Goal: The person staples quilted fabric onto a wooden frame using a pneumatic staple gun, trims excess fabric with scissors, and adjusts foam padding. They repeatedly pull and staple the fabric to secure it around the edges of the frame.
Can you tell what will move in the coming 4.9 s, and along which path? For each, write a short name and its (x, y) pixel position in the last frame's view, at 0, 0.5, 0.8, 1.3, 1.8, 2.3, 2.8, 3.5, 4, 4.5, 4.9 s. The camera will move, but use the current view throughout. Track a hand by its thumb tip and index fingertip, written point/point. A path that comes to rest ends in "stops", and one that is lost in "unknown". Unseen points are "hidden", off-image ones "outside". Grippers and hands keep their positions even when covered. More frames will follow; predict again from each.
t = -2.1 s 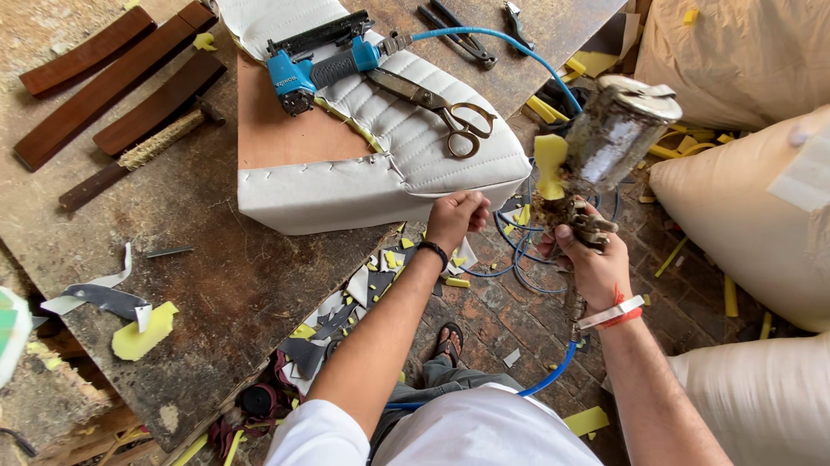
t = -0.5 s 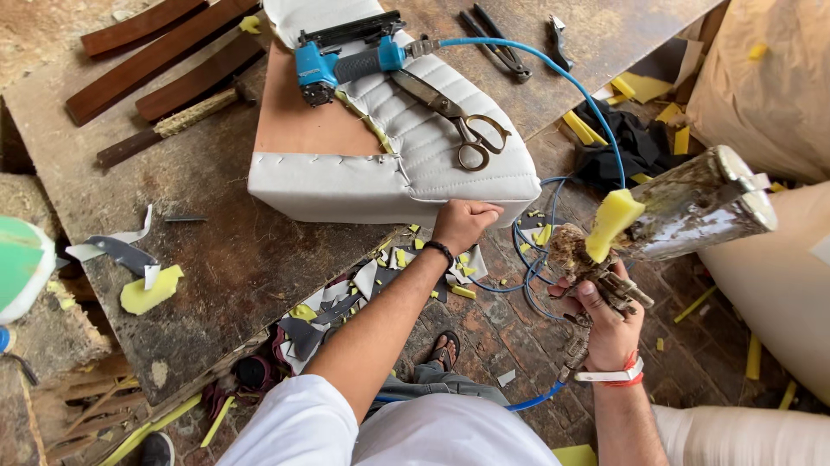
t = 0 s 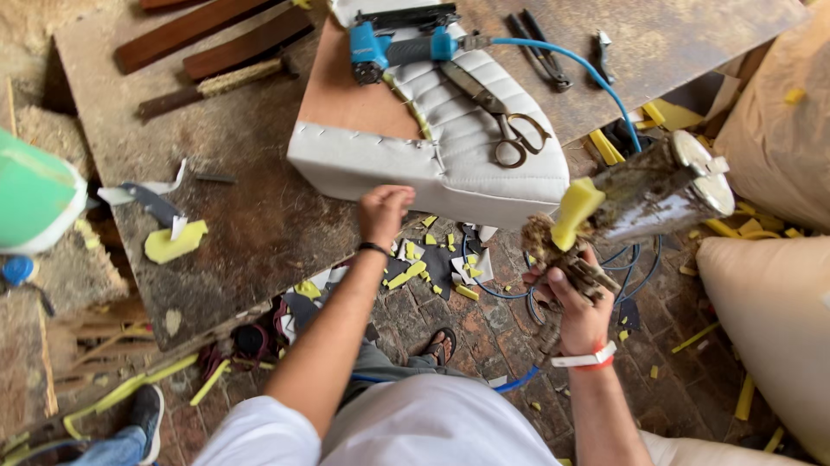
metal glue spray gun: (616, 214) (255, 152) (70, 205) (102, 206) (106, 215) (61, 237) stops
gray and white fabric strip: (152, 201) (152, 201) (152, 201) (152, 201) (152, 201) (188, 209) (221, 230) (151, 210) (134, 299) (88, 401) (92, 386)
yellow foam scrap: (175, 242) (175, 242) (175, 242) (175, 242) (175, 242) (172, 238) (168, 242) (158, 337) (133, 340) outside (96, 463)
left hand: (405, 188)/(409, 191) (347, 294)/(325, 259) (256, 282)/(224, 264) (204, 273)/(197, 265) (215, 290)/(203, 278) (260, 278)/(242, 260) (258, 275)/(253, 255) (219, 314)/(213, 322) (214, 296)/(210, 301) (185, 375)/(189, 376) (195, 363)/(205, 357)
right hand: (549, 267)/(555, 245) (312, 218)/(326, 181) (192, 270)/(193, 209) (226, 293)/(235, 282) (263, 272)/(254, 231) (291, 281)/(293, 274) (299, 225)/(297, 208) (242, 236)/(242, 235) (225, 279)/(211, 278) (201, 341)/(201, 348) (198, 310)/(208, 314)

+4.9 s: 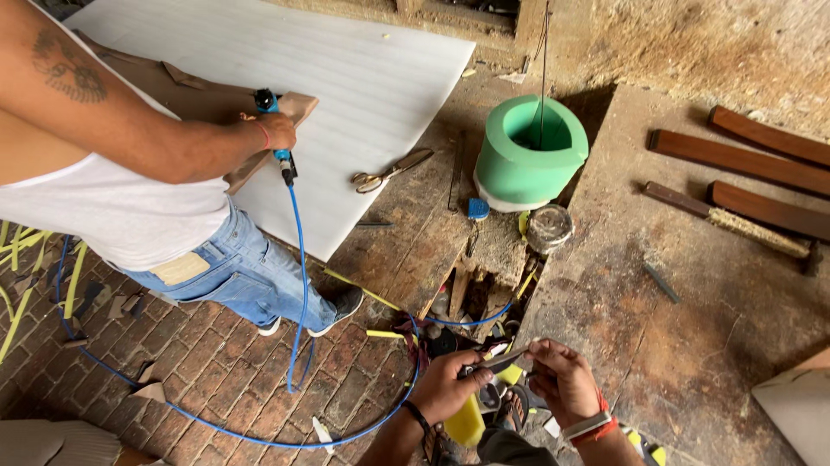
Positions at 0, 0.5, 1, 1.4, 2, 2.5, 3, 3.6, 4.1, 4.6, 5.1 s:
gray and white fabric strip: (499, 360) (518, 319) (481, 274) (461, 267) (499, 285) (537, 300) (503, 284) (498, 288) (560, 301) (565, 291) (572, 280)
yellow foam scrap: (464, 422) (493, 374) (431, 314) (413, 290) (441, 298) (481, 326) (496, 333) (459, 317) (480, 356) (505, 360) hidden
left hand: (491, 375)/(489, 372) (508, 339)/(496, 338) (448, 281)/(457, 290) (447, 271)/(456, 272) (471, 273)/(483, 284) (485, 291)/(489, 296) (487, 291)/(488, 299) (454, 276)/(457, 282) (510, 313)/(510, 310) (502, 314)/(503, 317) (473, 330)/(443, 311)
right hand: (536, 346)/(539, 356) (550, 305)/(551, 308) (510, 283)/(511, 280) (483, 306)/(496, 286) (544, 317)/(541, 315) (602, 315)/(594, 322) (523, 310)/(514, 281) (520, 298)/(519, 296) (597, 307)/(595, 293) (608, 282)/(609, 283) (576, 282)/(559, 298)

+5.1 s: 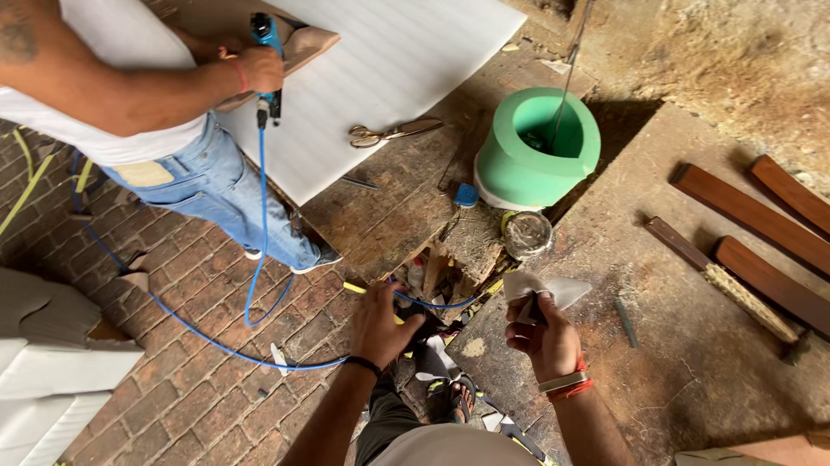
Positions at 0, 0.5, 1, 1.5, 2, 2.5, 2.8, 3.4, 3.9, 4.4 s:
gray and white fabric strip: (538, 293) (488, 295) (482, 278) (505, 268) (447, 257) (453, 267) (445, 251) (433, 256) (441, 256) (423, 289)
left hand: (427, 312)/(406, 285) (462, 316)/(454, 306) (421, 291)/(419, 296) (399, 244)/(407, 241) (380, 223)/(402, 225) (385, 258)/(388, 248) (396, 267)/(395, 254) (373, 263)/(382, 246) (388, 268)/(392, 258) (395, 285)/(385, 272)
right hand: (541, 296)/(520, 306) (484, 285)/(470, 298) (524, 270)/(525, 267) (540, 282)/(536, 274) (505, 286)/(502, 274) (469, 269)/(473, 258) (458, 272)/(467, 240) (465, 268)/(455, 249) (462, 267)/(459, 256) (443, 289)/(433, 280)

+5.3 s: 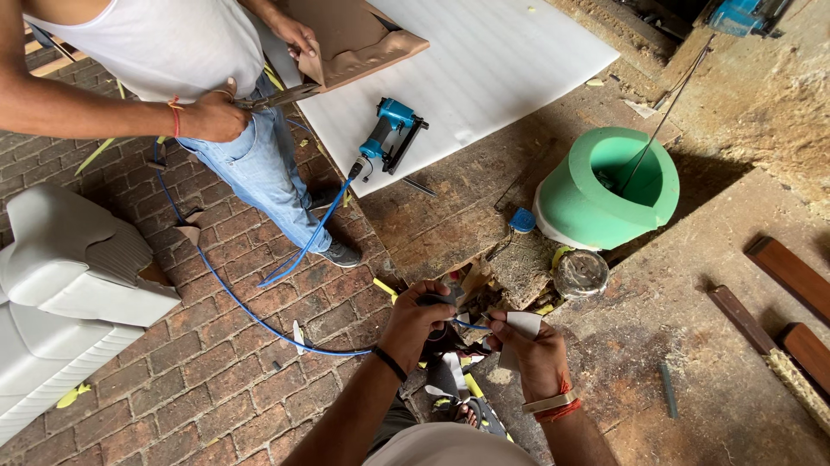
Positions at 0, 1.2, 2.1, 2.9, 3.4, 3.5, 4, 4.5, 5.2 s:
gray and white fabric strip: (486, 313) (511, 310) (538, 335) (541, 345) (543, 344) (537, 338) (512, 287) (500, 299) (516, 408)
left hand: (452, 309)/(446, 295) (495, 283)/(505, 279) (514, 319)/(527, 322) (513, 315)/(520, 317) (515, 321)/(526, 312) (512, 316)/(519, 309) (493, 277)/(491, 272) (452, 229)/(454, 231) (464, 364)/(478, 352)
right hand: (498, 323)/(495, 314) (501, 324)/(517, 329) (517, 336)/(521, 334) (529, 340)/(528, 330) (532, 337)/(531, 327) (527, 332)/(527, 320) (536, 308)/(519, 299) (515, 331)/(513, 331) (531, 441)/(534, 432)

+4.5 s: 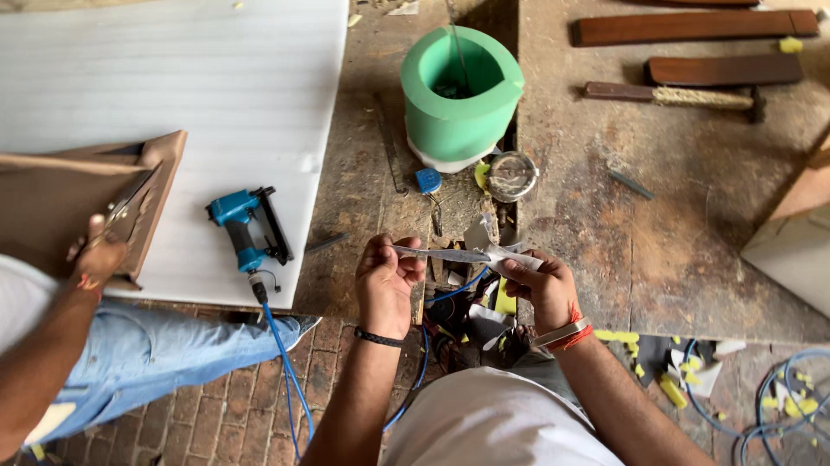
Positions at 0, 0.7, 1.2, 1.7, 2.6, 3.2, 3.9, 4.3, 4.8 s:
gray and white fabric strip: (477, 255) (564, 309) (746, 390) outside hidden hidden hidden hidden hidden
large brass-handled scissors: hidden outside outside outside outside (795, 324) (532, 245) (638, 250) (638, 250)
wooden frame with white quilted fabric: (795, 233) (795, 233) (795, 233) (795, 233) (795, 233) (795, 233) (795, 233) (795, 233) (827, 213)
left hand: (388, 247)/(392, 248) (501, 322)/(498, 302) (640, 387)/(640, 379) (815, 418)/(812, 419) outside (720, 311)/(687, 302) (516, 267)/(480, 260) (613, 224)/(593, 201) unknown
right hand: (509, 264)/(507, 264) (597, 319)/(590, 310) (791, 421)/(783, 415) outside outside outside outside (813, 243)/(829, 198) outside

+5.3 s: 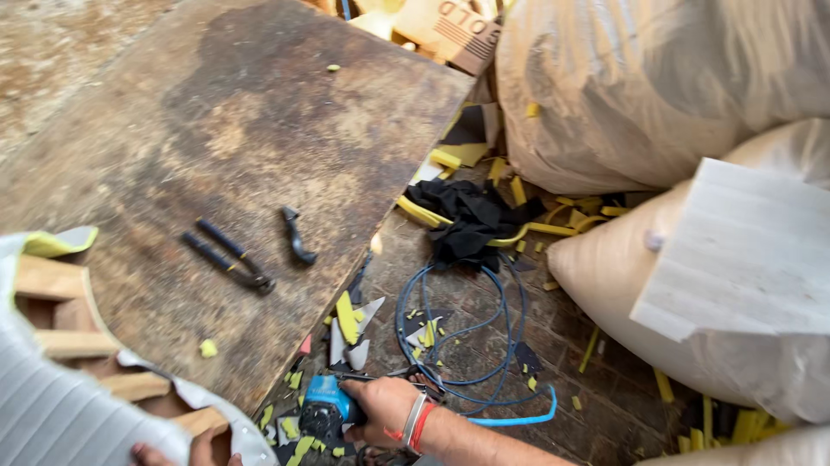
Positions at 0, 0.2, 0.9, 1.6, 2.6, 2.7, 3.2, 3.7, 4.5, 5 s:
blue pneumatic staple gun: (337, 405) (305, 416) (228, 333) (217, 238) stops
wooden frame with white quilted fabric: (84, 388) (8, 431) outside outside outside outside outside outside outside outside
left hand: (220, 443)/(199, 421) (240, 442)/(225, 418) outside outside outside outside outside (344, 463)/outside (225, 424)/outside (254, 423)/outside
right hand: (350, 443)/(342, 386) (335, 437)/(324, 381) (264, 350)/(245, 317) (122, 267)/(103, 253) (209, 320)/(243, 271) (229, 342)/(277, 296) outside/(325, 447) outside/(322, 450) (233, 403)/(244, 403) (234, 430)/(254, 419)

